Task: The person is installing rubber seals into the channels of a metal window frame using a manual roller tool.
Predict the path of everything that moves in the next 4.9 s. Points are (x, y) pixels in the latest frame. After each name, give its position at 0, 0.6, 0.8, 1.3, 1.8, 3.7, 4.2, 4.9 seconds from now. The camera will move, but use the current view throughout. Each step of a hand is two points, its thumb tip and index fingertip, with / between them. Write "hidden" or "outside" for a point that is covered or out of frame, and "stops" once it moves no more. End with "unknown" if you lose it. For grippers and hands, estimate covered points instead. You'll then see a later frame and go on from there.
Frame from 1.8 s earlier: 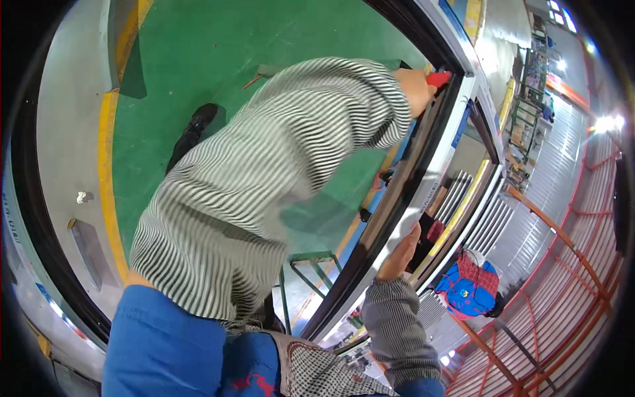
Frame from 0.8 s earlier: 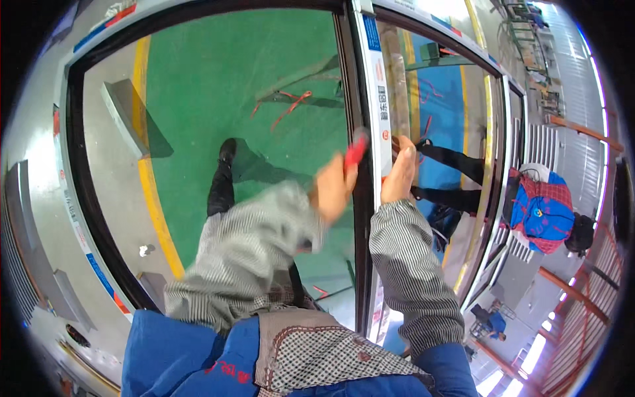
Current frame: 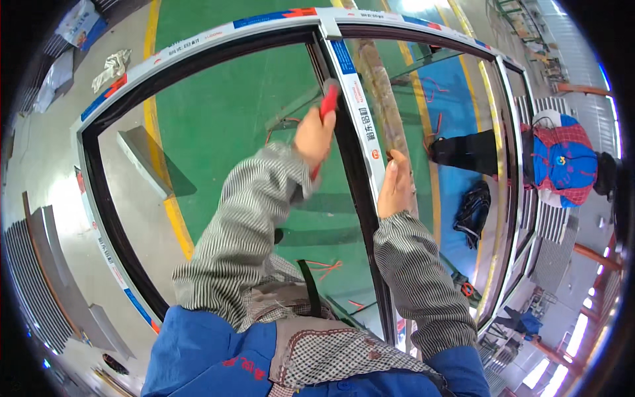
red hand roller tool: (323, 117) (304, 73) (298, 89) (339, 101) (319, 161) (315, 150) (299, 75) (188, 105)
left hand: (328, 122)/(319, 126) (313, 62)/(311, 73) (300, 83)/(301, 94) (312, 92)/(320, 79) (275, 21)/outside (268, 46)/(281, 9) (180, 67)/(182, 42) (194, 62)/(198, 33)
right hand: (390, 163)/(391, 154) (386, 175)/(395, 161) (377, 175)/(393, 159) (324, 127)/(357, 102) (313, 170)/(322, 154) (320, 150)/(312, 149) (308, 55)/(295, 62) (206, 82)/(202, 86)

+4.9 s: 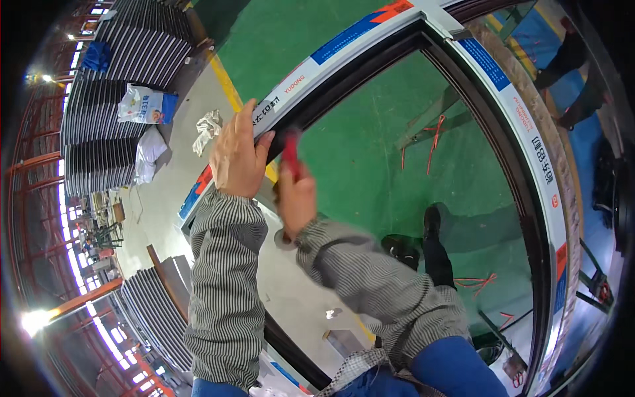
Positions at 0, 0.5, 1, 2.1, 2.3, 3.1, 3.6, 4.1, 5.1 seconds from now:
red hand roller tool: (290, 181) (359, 136) (265, 210) (276, 237) (258, 231) (333, 171) (230, 207) (289, 203) (251, 187)
left hand: (269, 134)/(252, 102) (233, 189)/(209, 154) (230, 184)/(210, 161) (224, 188)/(205, 163) (224, 188)/(206, 162) (233, 173)/(222, 165) (226, 204)/(238, 197) (282, 200)/(288, 189) (249, 189)/(261, 185)
right hand: (298, 148)/(297, 151) (363, 104)/(355, 119) (259, 192)/(258, 191) (263, 219)/(266, 229) (241, 209)/(248, 216) (310, 125)/(307, 137) (226, 157)/(207, 139) (222, 168)/(209, 151) (184, 163)/(218, 144)

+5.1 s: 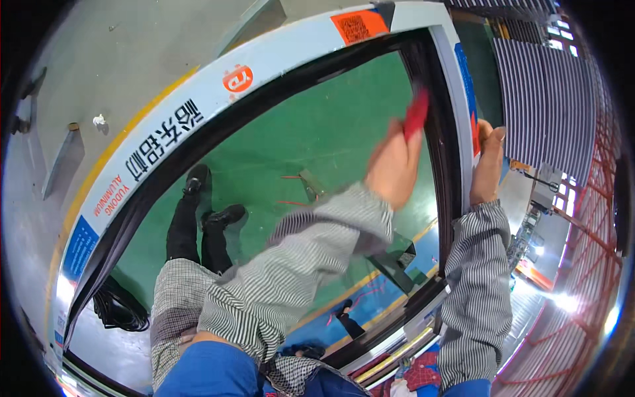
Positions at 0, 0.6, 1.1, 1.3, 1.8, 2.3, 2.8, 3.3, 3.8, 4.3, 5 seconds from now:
red hand roller tool: (412, 127) (406, 88) (354, 173) (361, 191) (295, 225) (280, 237) (277, 233) (278, 188) (375, 63) (360, 62) (354, 66)
left hand: (417, 132)/(406, 137) (412, 92)/(399, 97) (361, 180)/(352, 175) (355, 206)/(348, 199) (298, 233)/(294, 230) (284, 246)/(280, 237) (280, 246)/(278, 239) (261, 223)/(269, 194) (325, 39)/outside (325, 40)/outside (313, 48)/outside
right hand: (504, 127)/(468, 124) (500, 120)/(476, 116) (445, 73)/(468, 73) (442, 71)/(466, 71) (436, 60)/(463, 68) (439, 95)/(463, 89) (445, 110)/(470, 93) (284, 184)/(266, 173) (376, 43)/(373, 53) (364, 39)/(353, 43) (353, 49)/(345, 46)

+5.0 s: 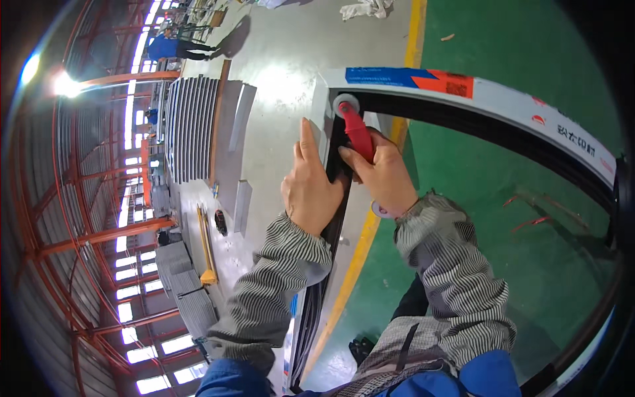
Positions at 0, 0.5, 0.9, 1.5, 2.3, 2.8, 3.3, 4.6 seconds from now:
red hand roller tool: (364, 151) (353, 220) (347, 181) (334, 252) (327, 310) (331, 298) (333, 292) (326, 333)
left hand: (338, 170)/(299, 120) (329, 165)/(298, 119) (321, 166)/(292, 122) (329, 162)/(301, 121) (305, 316)/(287, 297) (305, 311)/(289, 297) (309, 310)/(292, 295) (307, 341)/(290, 327)
right hand: (344, 154)/(350, 148) (352, 218)/(357, 220) (343, 176)/(349, 181) (339, 248)/(344, 241) (323, 306)/(328, 300) (325, 301)/(330, 298) (326, 301)/(331, 296) (312, 333)/(317, 328)

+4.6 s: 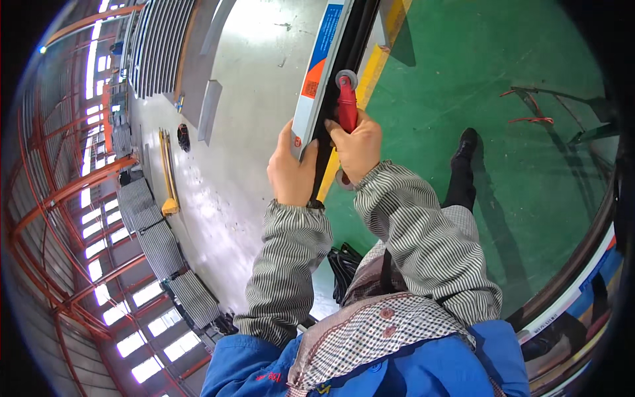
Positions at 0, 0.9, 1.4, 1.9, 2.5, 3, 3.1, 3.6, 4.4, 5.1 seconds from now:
red hand roller tool: (347, 123) (331, 185) (331, 173) (351, 64) (352, 55) (347, 110) (354, 91) (367, 53) outside (394, 82)
left hand: (315, 146)/(290, 123) (322, 100)/(295, 70) (329, 52)/(300, 31) (328, 52)/(303, 31) (327, 58)/(302, 36) (315, 45)/(312, 31) (320, 42)/(318, 29) (318, 47)/(310, 35) (327, 56)/(321, 38) (345, 68)/(322, 42)
right hand: (327, 123)/(334, 117) (328, 185)/(330, 185) (327, 157)/(328, 158) (347, 59)/(344, 69) (346, 53)/(341, 69) (341, 107)/(345, 110) (347, 92)/(353, 100) (357, 26)/(358, 47) outside/(391, 6) (385, 66)/(394, 79)

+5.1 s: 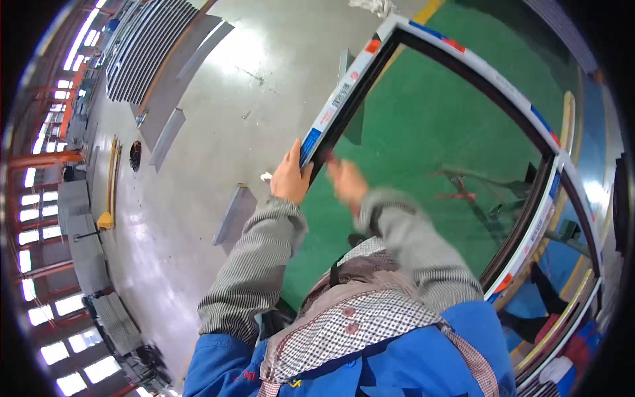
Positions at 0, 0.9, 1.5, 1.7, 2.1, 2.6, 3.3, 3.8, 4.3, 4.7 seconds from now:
red hand roller tool: (339, 177) (289, 211) (261, 272) (256, 270) (257, 267) (255, 268) (251, 265) (246, 267) (261, 272) (282, 261)
left hand: (308, 166)/(297, 141) (271, 212)/(272, 198) (252, 268)/(257, 269) (248, 264)/(253, 268) (249, 261)/(251, 265) (248, 263)/(250, 264) (246, 258)/(248, 260) (245, 261)/(248, 264) (253, 272)/(258, 269) (278, 266)/(278, 259)
right hand: (336, 164)/(340, 174) (271, 206)/(269, 205) (260, 246)/(238, 240) (258, 246)/(236, 240) (253, 245)/(237, 238) (256, 250)/(227, 253) (253, 249)/(228, 247) (252, 250)/(226, 246) (250, 250)/(230, 243) (242, 257)/(223, 252)

